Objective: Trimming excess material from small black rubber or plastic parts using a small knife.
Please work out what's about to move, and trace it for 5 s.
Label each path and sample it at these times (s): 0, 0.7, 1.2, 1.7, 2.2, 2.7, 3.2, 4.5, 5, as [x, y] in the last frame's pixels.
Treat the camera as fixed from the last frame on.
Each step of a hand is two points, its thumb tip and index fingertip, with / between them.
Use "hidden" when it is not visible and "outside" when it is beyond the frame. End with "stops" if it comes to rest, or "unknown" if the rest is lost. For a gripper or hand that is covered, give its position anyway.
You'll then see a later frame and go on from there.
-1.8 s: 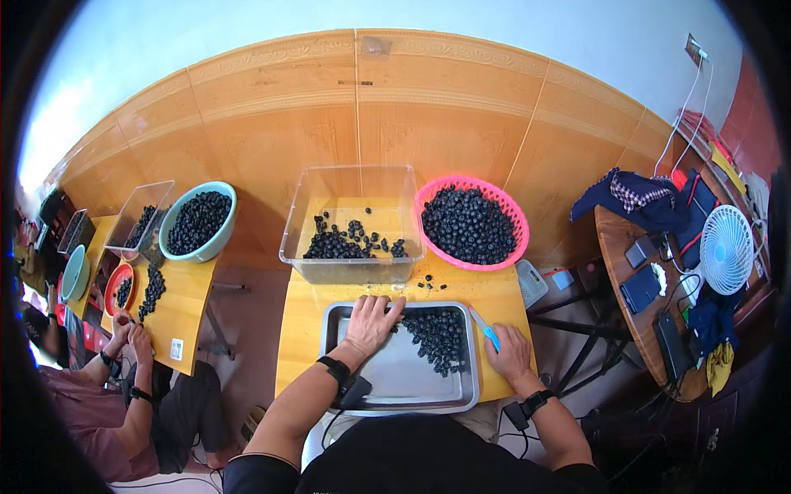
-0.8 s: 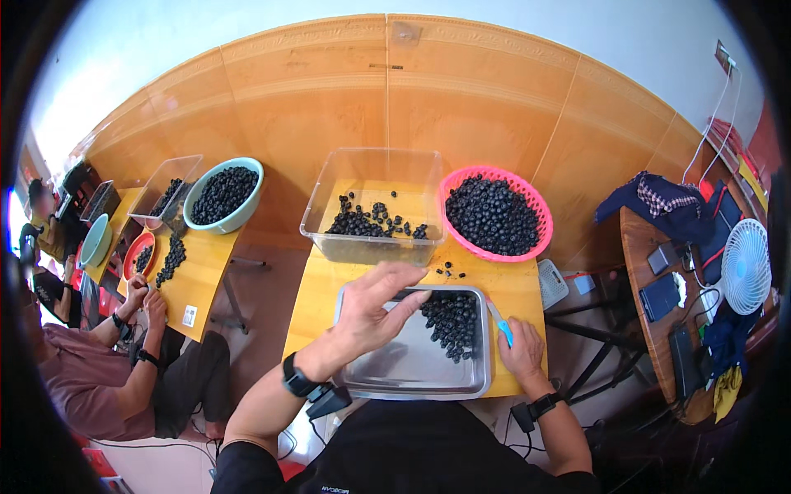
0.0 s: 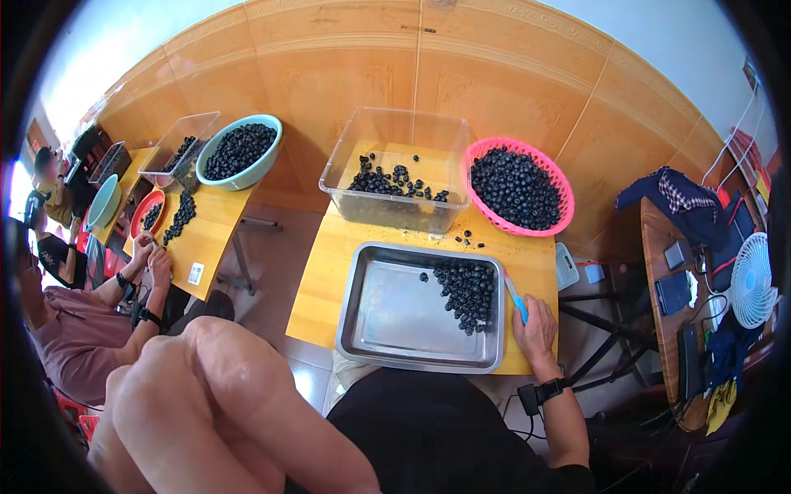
small knife with blue handle: [517, 299] [517, 298] [517, 297] [517, 297] [523, 304] [533, 308] [500, 311] hidden [480, 313]
small black part: [424, 277] [424, 277] [427, 282] [427, 284] [435, 298] [443, 303] [458, 298] hidden [444, 320]
right hand: [517, 309]/[527, 298] [519, 309]/[528, 297] [519, 309]/[529, 296] [518, 310]/[527, 297] [522, 319]/[529, 309] [531, 316]/[528, 314] [507, 313]/[499, 316] unknown

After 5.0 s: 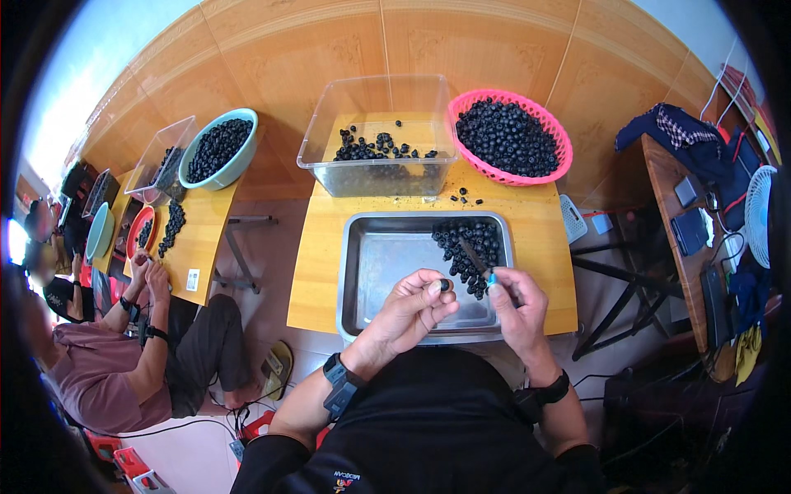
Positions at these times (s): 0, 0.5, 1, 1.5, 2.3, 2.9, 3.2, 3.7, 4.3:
small knife with blue handle: [486, 273] [462, 287] [471, 280] [476, 279] [534, 278] [536, 282] [535, 286] [529, 285] [515, 283]
small black part: [445, 285] [452, 297] [452, 305] [449, 304] [397, 269] [386, 267] stops
left hand: [433, 288]/[440, 282] [441, 298]/[448, 291] [439, 304]/[446, 299] [437, 303]/[443, 296] [392, 272]/[393, 267] [450, 278]/[449, 268] [450, 277]/[447, 272] [455, 290]/[455, 280] [439, 279]/[447, 269]
right hand: [491, 288]/[494, 274] [449, 302]/[454, 295] [456, 295]/[453, 300] [462, 293]/[458, 297] [518, 290]/[513, 295] [519, 294]/[516, 300] [520, 296]/[517, 304] [513, 296]/[511, 302] [503, 296]/[502, 296]

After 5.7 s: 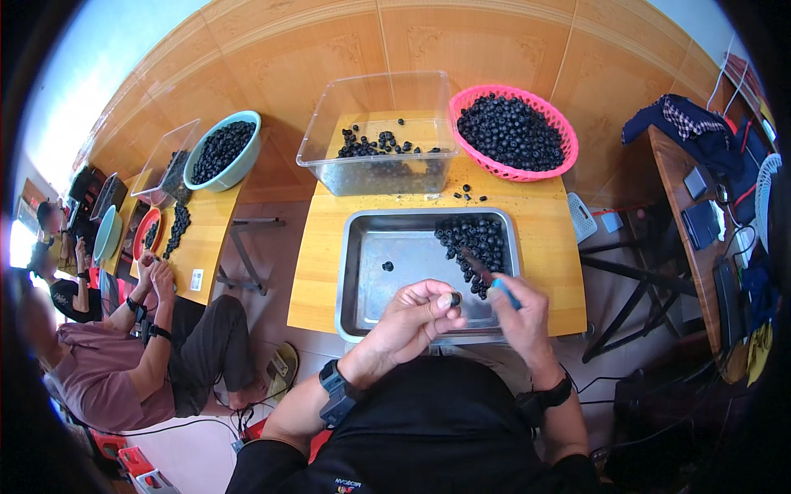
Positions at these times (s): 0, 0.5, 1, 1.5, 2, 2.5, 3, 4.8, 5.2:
small knife with blue handle: [491, 279] [470, 290] [493, 272] [527, 274] [531, 279] [533, 279] [518, 285] [481, 303] [487, 288]
small black part: [455, 299] [456, 302] [430, 303] [404, 287] [381, 272] stops
left hand: [441, 296]/[450, 289] [443, 299]/[453, 293] [426, 306]/[429, 301] [396, 281]/[400, 272] [470, 297]/[473, 287] [463, 301]/[470, 293] [466, 302]/[470, 290] [448, 291]/[459, 278] [450, 294]/[462, 286]
right hand: [485, 297]/[490, 282] [463, 304]/[465, 290] [484, 282]/[485, 282] [514, 284]/[514, 281] [521, 290]/[521, 287] [522, 290]/[523, 286] [508, 295]/[511, 291] [476, 314]/[487, 294] [484, 304]/[492, 286]

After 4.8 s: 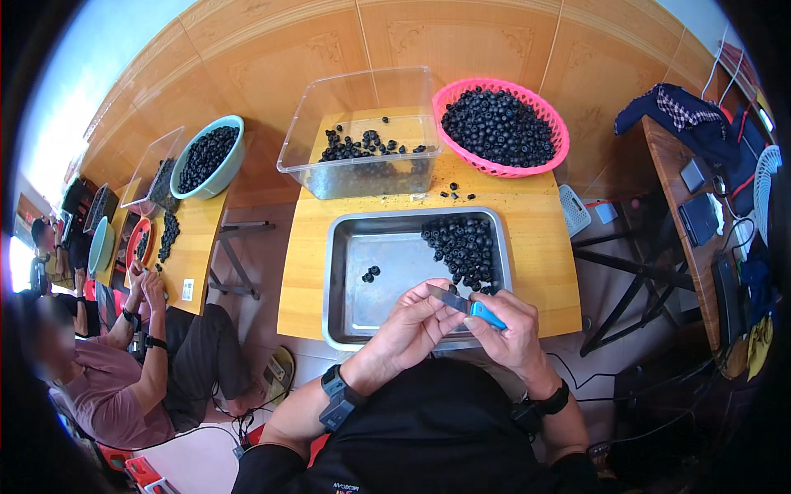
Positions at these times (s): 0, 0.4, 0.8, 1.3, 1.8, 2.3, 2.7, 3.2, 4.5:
small knife with blue handle: [470, 308] [476, 292] [473, 302] [468, 309] [475, 289] [454, 292] [454, 305] [448, 314] [442, 297]
small black part: [452, 290] [451, 298] [448, 295] [448, 293] [446, 302] [442, 303] [439, 304] [438, 299] hidden
left hand: [435, 296]/[446, 282] [437, 300]/[449, 291] [435, 294]/[447, 289] [432, 300]/[444, 286] [434, 302]/[444, 296] [435, 309]/[447, 303] [426, 304]/[436, 297] [422, 305]/[430, 290] [425, 307]/[436, 300]
right hand: [465, 320]/[475, 298] [473, 308]/[482, 289] [467, 314]/[473, 293] [462, 323]/[470, 298] [473, 303]/[475, 286] [446, 308]/[444, 304] [450, 322]/[450, 300] [448, 327]/[454, 302] [436, 311]/[438, 298]

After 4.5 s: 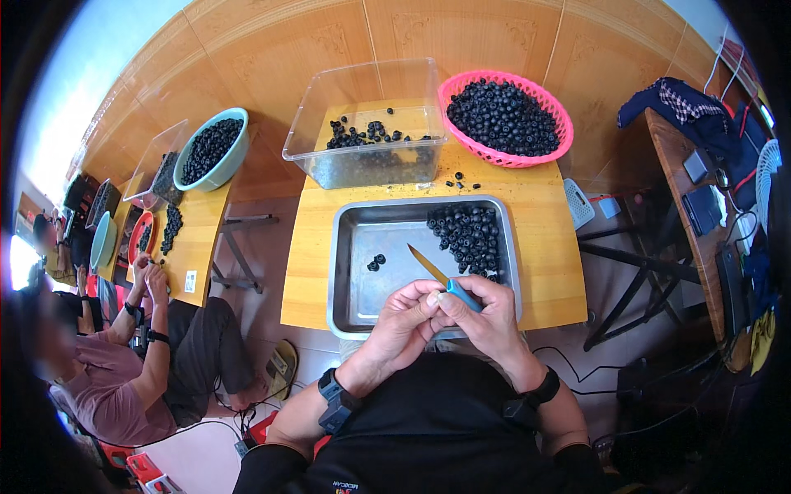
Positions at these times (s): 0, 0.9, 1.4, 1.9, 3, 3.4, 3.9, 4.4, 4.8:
small knife with blue handle: [449, 284] [440, 300] [466, 277] [455, 281] [496, 267] [519, 265] [518, 269] [516, 269] [507, 269]
small black part: hidden [427, 287] [423, 295] [426, 290] [380, 261] stops
small black part: hidden hidden hidden hidden hidden hidden hidden [465, 292] [452, 275]
left hand: [432, 295]/[443, 287] [413, 295]/[421, 279] [414, 294]/[421, 287] [418, 291]/[421, 284] [380, 267]/[378, 255] [466, 298]/[472, 284] [469, 304]/[468, 296] [467, 302]/[470, 291] [450, 283]/[454, 272]
right hand: [443, 298]/[444, 286] [439, 313]/[444, 293] [460, 289]/[464, 277] [450, 294]/[453, 282] [487, 279]/[493, 271] [509, 277]/[510, 275] [508, 279]/[509, 277] [506, 280]/[509, 279] [497, 282]/[501, 276]

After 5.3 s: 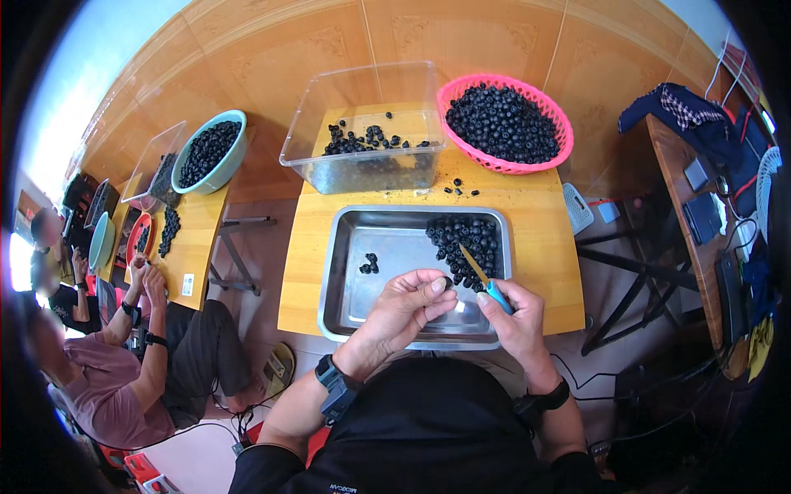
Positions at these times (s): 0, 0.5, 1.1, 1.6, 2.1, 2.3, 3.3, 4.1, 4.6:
small knife with blue handle: [488, 284] [465, 297] [465, 292] [460, 288] [464, 278] [481, 272] [527, 286] [519, 292] [509, 291]
small black part: [447, 283] [444, 286] [440, 290] [439, 294] [449, 312] [429, 307] [379, 277] stops
left hand: [436, 284]/[442, 277] [433, 287]/[441, 276] [429, 292]/[437, 285] [427, 295]/[435, 288] [435, 312]/[443, 305] [422, 312]/[424, 305] [452, 292]/[456, 279] stops
right hand: [480, 297]/[485, 288] [461, 309]/[467, 293] [467, 300]/[471, 287] [454, 303]/[457, 287] [456, 292]/[459, 284] [471, 286]/[475, 280] [517, 298]/[520, 295] [510, 303]/[512, 301] [500, 305]/[503, 299]

